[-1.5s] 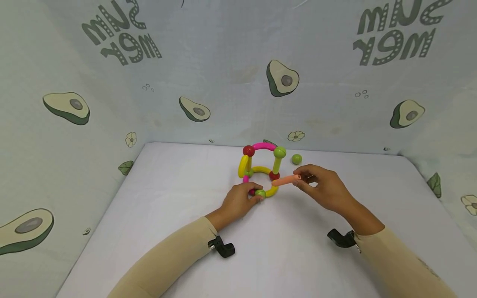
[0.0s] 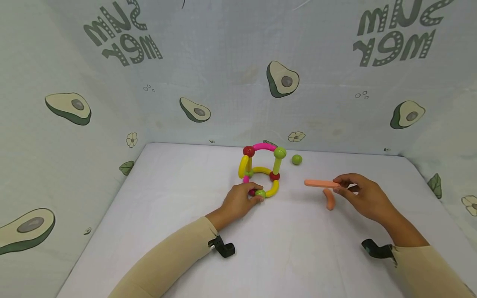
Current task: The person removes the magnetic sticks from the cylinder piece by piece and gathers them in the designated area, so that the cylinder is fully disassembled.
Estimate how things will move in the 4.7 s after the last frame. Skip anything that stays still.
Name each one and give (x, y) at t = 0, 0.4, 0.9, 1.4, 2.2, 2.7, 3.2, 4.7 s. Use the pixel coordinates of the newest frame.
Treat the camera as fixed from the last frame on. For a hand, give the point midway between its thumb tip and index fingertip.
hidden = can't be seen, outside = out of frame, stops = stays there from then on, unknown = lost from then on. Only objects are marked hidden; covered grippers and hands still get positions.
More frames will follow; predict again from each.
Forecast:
orange straight magnetic stick: (322, 184) (329, 187) (341, 190) (347, 194) (358, 199) stops
left hand: (273, 195) (272, 196) (272, 196) (273, 196) (273, 196) (272, 195) (272, 196) (253, 181)
right hand: (345, 186) (352, 189) (363, 193) (370, 196) (382, 201) (384, 202) (382, 202) (290, 196)

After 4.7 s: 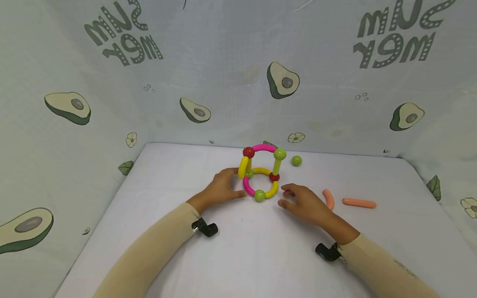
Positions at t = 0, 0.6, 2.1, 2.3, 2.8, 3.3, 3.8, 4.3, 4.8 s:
yellow curved magnetic stick: (242, 166) (242, 167) (257, 181) (260, 182) (270, 183) (278, 182) stops
pink curved magnetic stick: (264, 147) (264, 148) (258, 152) (257, 153) (254, 157) (255, 160) stops
red magnetic ball: (248, 152) (249, 153) (251, 166) (253, 168) (258, 172) (263, 175) stops
left hand: (253, 182) (255, 182) (256, 190) (256, 192) (257, 198) (260, 204) (261, 199) (275, 180) (280, 179)
right hand: (290, 197) (283, 198) (285, 192) (287, 191) (291, 188) (295, 184) (296, 177) (291, 179) (288, 183)

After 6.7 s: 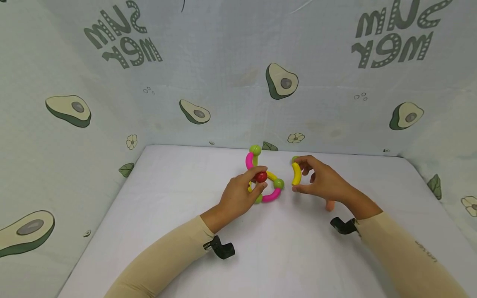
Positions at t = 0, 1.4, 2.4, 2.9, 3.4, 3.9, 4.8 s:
yellow curved magnetic stick: (297, 173) (318, 194) (323, 199) (323, 204) (323, 204) (323, 204) hidden
left hand: (276, 178) (277, 179) (276, 179) (272, 175) (258, 169) (260, 168) (264, 171)
right hand: (304, 177) (324, 198) (328, 201) (314, 186) (296, 176) (277, 162) (262, 164)

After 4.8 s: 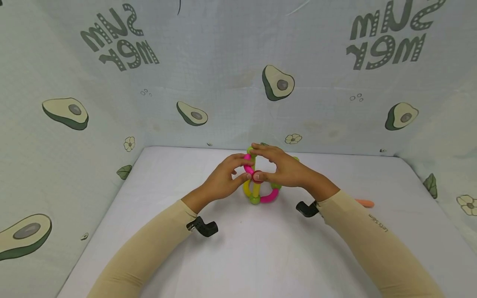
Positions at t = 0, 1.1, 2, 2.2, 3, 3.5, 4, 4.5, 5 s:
pink curved magnetic stick: (247, 166) (246, 166) (245, 167) (244, 169) (214, 182) (211, 184) (213, 185) stops
left hand: (261, 172) (260, 174) (259, 175) (257, 175) (234, 179) (220, 184) (219, 189) (220, 193) (223, 190)
right hand: (259, 165) (259, 167) (259, 165) (259, 166) (260, 167) (260, 167) (260, 168) (261, 167) (271, 168)

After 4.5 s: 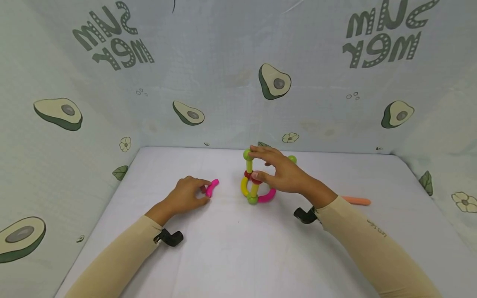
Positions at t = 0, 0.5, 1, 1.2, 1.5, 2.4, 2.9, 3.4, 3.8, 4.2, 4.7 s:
pink curved magnetic stick: (212, 187) (211, 188) (212, 188) (211, 189) (211, 190) (194, 189) (189, 188) stops
left hand: (218, 193) (220, 190) (222, 192) (223, 192) (222, 193) (204, 191) (199, 191) (204, 188) (235, 189) (255, 188) (264, 190)
right hand: (259, 166) (269, 167) (275, 176) (277, 182) (280, 187) (280, 189) (280, 190) (279, 188) (272, 179) (264, 182) (261, 181)

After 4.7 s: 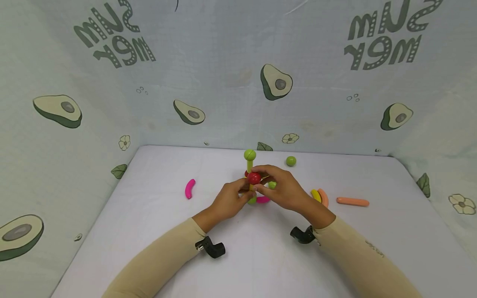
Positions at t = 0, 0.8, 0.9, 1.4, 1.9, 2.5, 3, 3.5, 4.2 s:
red magnetic ball: (254, 178) (258, 172) (261, 170) (276, 163) (288, 155) (300, 151) (302, 155) (301, 154) (301, 159)
right hand: (262, 181) (266, 174) (268, 173) (285, 165) (297, 155) (312, 151) (313, 155) (312, 155) (313, 160)

